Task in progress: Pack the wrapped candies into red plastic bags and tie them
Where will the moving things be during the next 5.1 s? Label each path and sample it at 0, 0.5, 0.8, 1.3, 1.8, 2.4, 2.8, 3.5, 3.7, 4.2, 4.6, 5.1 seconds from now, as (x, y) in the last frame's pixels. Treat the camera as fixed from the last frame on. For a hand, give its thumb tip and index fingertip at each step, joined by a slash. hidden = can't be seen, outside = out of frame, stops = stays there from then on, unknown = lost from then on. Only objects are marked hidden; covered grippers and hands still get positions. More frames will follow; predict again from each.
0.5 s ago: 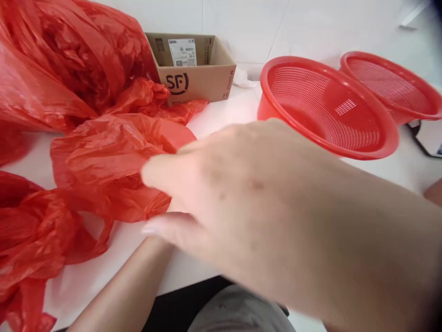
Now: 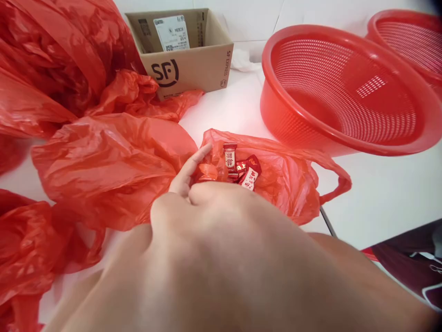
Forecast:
red plastic bag: (266, 177) (237, 192) (251, 211) hidden hidden hidden hidden hidden hidden hidden hidden hidden
left hand: (205, 179)/(205, 148) (191, 167)/(174, 132) (201, 183)/(175, 134) (92, 195)/(119, 153) unknown

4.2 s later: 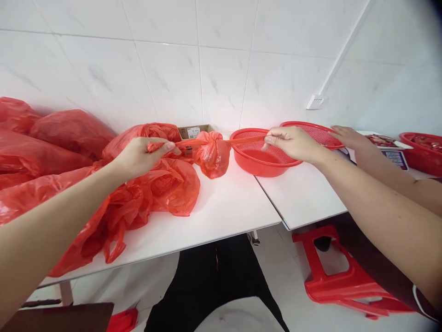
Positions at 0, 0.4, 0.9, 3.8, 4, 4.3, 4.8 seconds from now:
red plastic bag: (212, 155) (223, 174) (237, 185) outside stops
large stuffed red plastic bag: (97, 217) (97, 217) (97, 217) (97, 217) (97, 217) (65, 218) (24, 234)
right hand: (265, 141)/(268, 149) (259, 129)/(258, 137) (244, 192)/(249, 162) (226, 213)/(225, 208) (226, 213)/(225, 210) (187, 189)/(180, 189) (189, 178)/(187, 178)

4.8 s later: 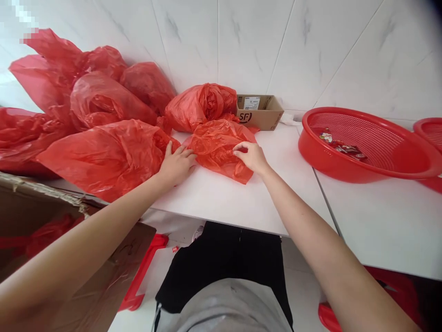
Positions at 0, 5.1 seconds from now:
large stuffed red plastic bag: (107, 159) (136, 143)
left hand: (196, 164)/(199, 158) (231, 180)/(240, 176)

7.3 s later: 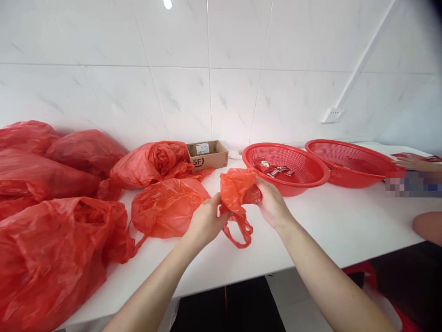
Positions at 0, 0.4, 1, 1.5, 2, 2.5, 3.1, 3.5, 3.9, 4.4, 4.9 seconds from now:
red plastic bag: (238, 196) (255, 198) (249, 202) (238, 224) (245, 208) (246, 203) (241, 201) (244, 237) (252, 229) (247, 224) (247, 246)
large red floral candy packet: (264, 164) (264, 164) (264, 164) (264, 164) (264, 164) (264, 164) (264, 164) (264, 164) (285, 174) (280, 168) (249, 234)
red plastic colander basket: (287, 168) (287, 168) (287, 168) (287, 168) (287, 168) (287, 168) (287, 168) (286, 171) (302, 185) stops
left hand: (231, 210)/(227, 203) (209, 198)/(210, 193) (220, 204)/(221, 206) (231, 207)/(229, 211) (226, 210)/(226, 204) (218, 202)/(221, 191) (209, 199)/(214, 187) (214, 202)/(218, 199) (225, 195)/(225, 190) (222, 194)/(219, 186) (218, 210)/(214, 197)
right hand: (256, 172)/(247, 176) (286, 165)/(283, 169) (285, 174)/(295, 176) (255, 213)/(247, 206) (279, 205)/(264, 205) (289, 195)/(274, 195) (277, 191)/(272, 180) (277, 188)/(274, 183) (280, 179)/(281, 165) (275, 169)/(278, 153) (244, 224)/(234, 223)

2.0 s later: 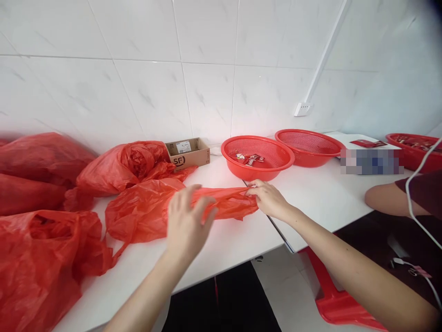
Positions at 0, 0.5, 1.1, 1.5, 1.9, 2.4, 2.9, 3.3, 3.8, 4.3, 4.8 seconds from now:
red plastic bag: (228, 203) (227, 198) (223, 197) (226, 230) (234, 221) (229, 217) (228, 238) (225, 229) (223, 236) (223, 226) (223, 228)
large red floral candy packet: (240, 157) (240, 157) (240, 157) (240, 157) (264, 167) (259, 161) (231, 227) (232, 222) stops
dark red candy with checkered ends: (251, 161) (251, 161) (251, 161) (251, 161) (251, 161) (251, 161) (251, 161) (251, 161) (262, 171) (208, 228) (208, 228)
red plastic colander basket: (257, 158) (257, 158) (257, 158) (262, 164) (277, 176) stops
left hand: (207, 206)/(207, 201) (201, 199)/(203, 189) (192, 198)/(196, 185) (195, 200)/(200, 197) (207, 192)/(207, 188) (204, 192)/(202, 184) (199, 207)/(197, 195) (199, 213)/(187, 193) (188, 233)/(174, 218) (180, 230)/(172, 223) unknown
right hand: (259, 196)/(245, 197) (265, 186)/(252, 187) (254, 183)/(250, 173) (256, 181)/(254, 176) (260, 172)/(261, 159) (255, 163)/(256, 147) (226, 217)/(216, 218) (267, 173)/(260, 165) (259, 175)/(258, 172) (236, 171)/(233, 170) (283, 187)/(276, 179)

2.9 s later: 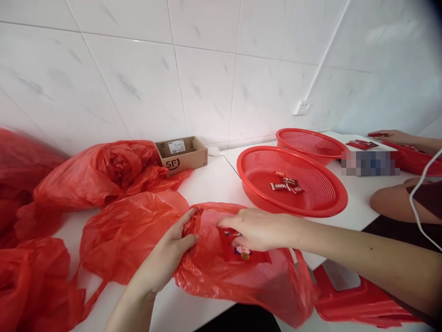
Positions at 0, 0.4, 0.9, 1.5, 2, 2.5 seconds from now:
red plastic bag: (242, 267) (239, 260) (233, 262) (235, 253) (235, 255) (236, 258)
large red floral candy packet: (242, 249) (240, 239) stops
dark red candy with checkered ends: (279, 186) (279, 186) (271, 177) (213, 251) stops
red candy with white flower label: (291, 182) hidden hidden hidden (287, 181) (265, 181)
left hand: (203, 229)/(197, 208) (205, 242)/(185, 210) (190, 266)/(169, 242) (179, 266)/(168, 253) unknown
right hand: (236, 239)/(224, 240) (277, 179)/(267, 170) (271, 183)/(268, 178) (249, 182)/(244, 180) (290, 192)/(281, 183) (268, 183)/(259, 186)

